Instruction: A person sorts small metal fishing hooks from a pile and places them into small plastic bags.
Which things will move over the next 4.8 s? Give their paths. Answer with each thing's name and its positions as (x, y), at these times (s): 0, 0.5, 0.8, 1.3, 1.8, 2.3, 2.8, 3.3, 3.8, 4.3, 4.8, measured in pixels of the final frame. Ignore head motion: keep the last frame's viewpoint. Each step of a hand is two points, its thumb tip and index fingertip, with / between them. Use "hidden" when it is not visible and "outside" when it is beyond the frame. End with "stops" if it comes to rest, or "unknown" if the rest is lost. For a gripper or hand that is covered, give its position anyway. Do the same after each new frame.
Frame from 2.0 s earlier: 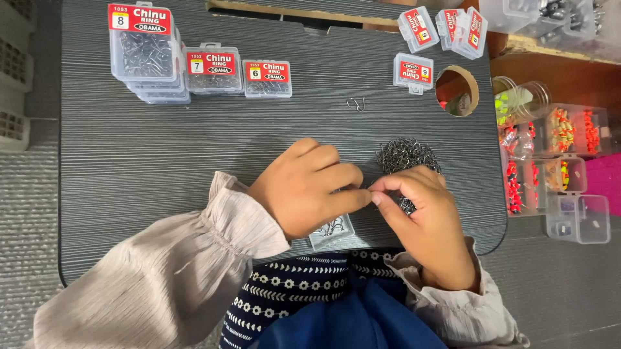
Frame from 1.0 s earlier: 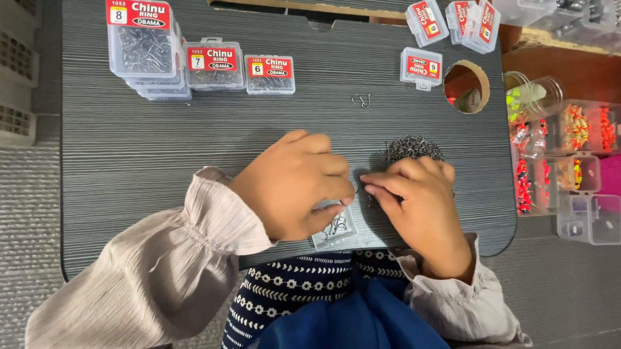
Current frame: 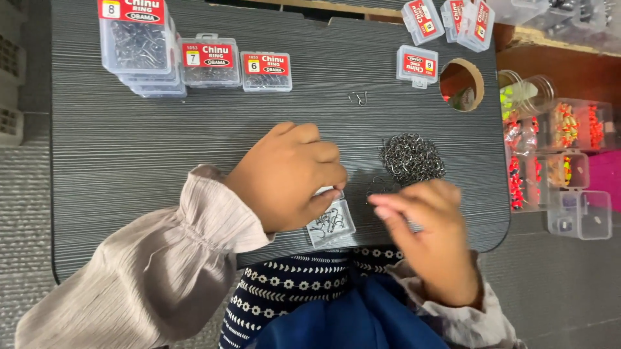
small bunch of metal fishing hooks: (380, 189) (375, 192) (368, 195) (364, 194) (364, 194) (366, 193) (363, 205) (365, 195) stops
left hand: (333, 189)/(333, 185) (332, 191)/(335, 188) (332, 193)/(336, 189) (344, 197)/(352, 184) (356, 200)/(359, 185) (340, 226)/(337, 218) (355, 214)/(353, 204) (339, 228)/(338, 225) (343, 194)/(341, 189) (343, 189)/(340, 180) (339, 189)/(335, 182)
right hand: (376, 215)/(373, 200) (386, 204)/(386, 186) (375, 203)/(378, 195) (374, 201)/(377, 193) (370, 206)/(371, 196) (381, 204)/(380, 191) (365, 215)/(374, 181) (400, 193)/(401, 176) (391, 186)/(392, 177) (385, 186)/(387, 177) (349, 225)/(349, 217)

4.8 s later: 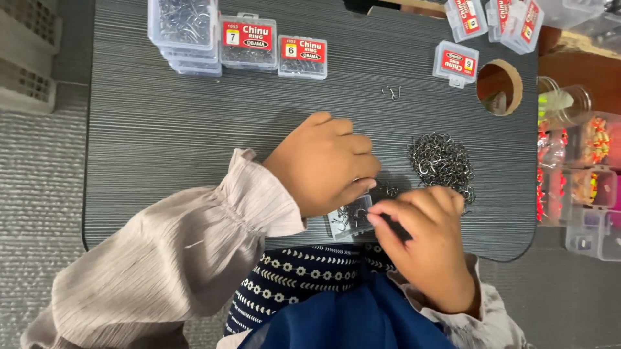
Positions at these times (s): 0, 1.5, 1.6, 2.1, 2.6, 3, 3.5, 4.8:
left hand: (368, 182)/(364, 174) (368, 182)/(365, 174) (368, 183)/(367, 173) (371, 181)/(366, 175) (371, 185)/(370, 177) (385, 196)/(386, 188) (357, 217)/(357, 215) (366, 181)/(372, 176)
right hand: (371, 219)/(373, 212) (363, 234)/(365, 220) (385, 217)/(389, 204) (395, 204)/(397, 192) (404, 199)/(403, 193) (394, 207)/(396, 199) (426, 190)/(429, 182) (381, 185)/(383, 179)

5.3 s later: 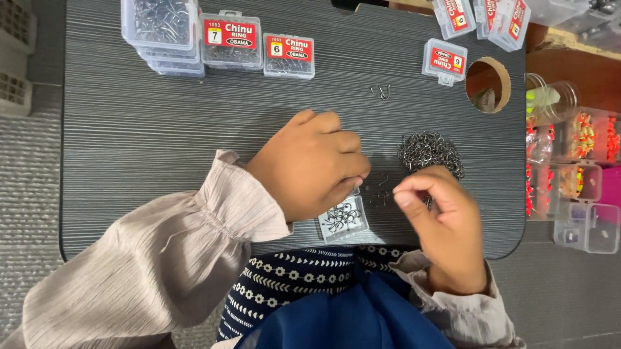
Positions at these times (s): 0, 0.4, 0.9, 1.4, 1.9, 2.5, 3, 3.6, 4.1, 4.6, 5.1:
right hand: (395, 199)/(397, 192) (376, 218)/(374, 206) (386, 182)/(387, 169) (389, 193)/(391, 186) (362, 227)/(358, 216) (384, 202)/(385, 191) (394, 197)/(392, 187) (368, 226)/(359, 212) (388, 205)/(382, 194) (379, 212)/(381, 202) (353, 231)/(351, 217)

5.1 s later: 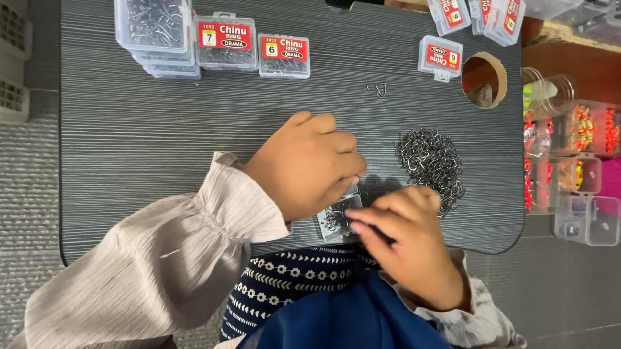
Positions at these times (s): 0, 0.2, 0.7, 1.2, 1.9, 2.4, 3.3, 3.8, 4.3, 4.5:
right hand: (351, 230)/(349, 216) (386, 199)/(384, 187) (375, 190)/(377, 181) (365, 221)/(367, 212) (371, 209)/(369, 203) (370, 195)/(378, 188) (417, 206)/(414, 189) (410, 211)/(398, 188) (408, 209)/(390, 188) (418, 206)/(402, 186)

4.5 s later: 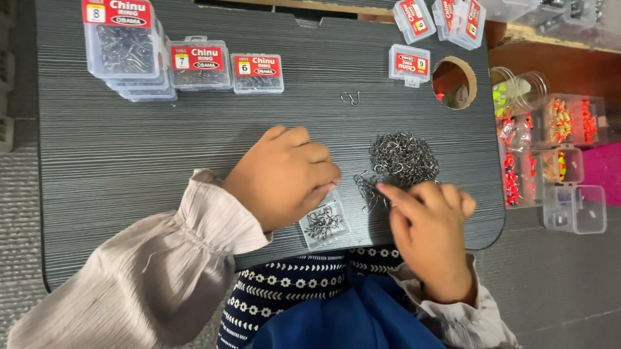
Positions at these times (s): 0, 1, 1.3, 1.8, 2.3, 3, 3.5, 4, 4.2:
small tangle of dark fishing hooks: (370, 190) (354, 196) stops
right hand: (397, 206)/(379, 189) (385, 188)/(379, 178) (367, 181)/(366, 175) (369, 197)/(369, 191) (363, 204)/(360, 193) (370, 197)/(375, 189) (368, 202)/(367, 200) (395, 212)/(395, 201) (388, 218)/(388, 203)

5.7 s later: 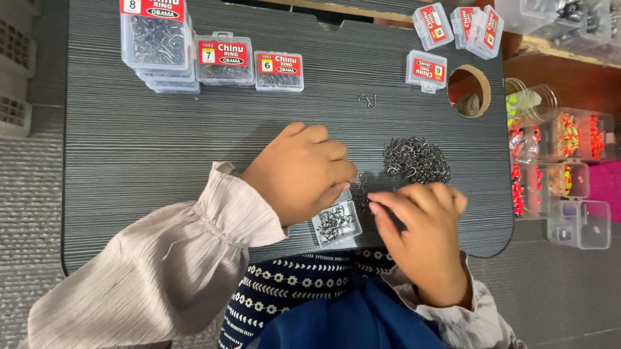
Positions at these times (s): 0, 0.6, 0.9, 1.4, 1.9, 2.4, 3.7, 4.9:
small tangle of dark fishing hooks: (364, 195) (372, 196) (373, 198) (375, 192) (382, 191) (374, 199) stops
left hand: (340, 186)/(347, 176) (342, 185)/(346, 177) (350, 194)/(350, 184) (360, 198)/(363, 189) (350, 212)/(351, 207) (360, 211)/(363, 192) (355, 199)/(355, 196) (347, 174)/(342, 168)
right hand: (372, 207)/(371, 197) (386, 200)/(386, 192) (385, 205)/(385, 197) (379, 201)/(383, 192) (388, 195)/(390, 186) (379, 207)/(381, 197) (387, 200)/(388, 192) (352, 240)/(352, 230)

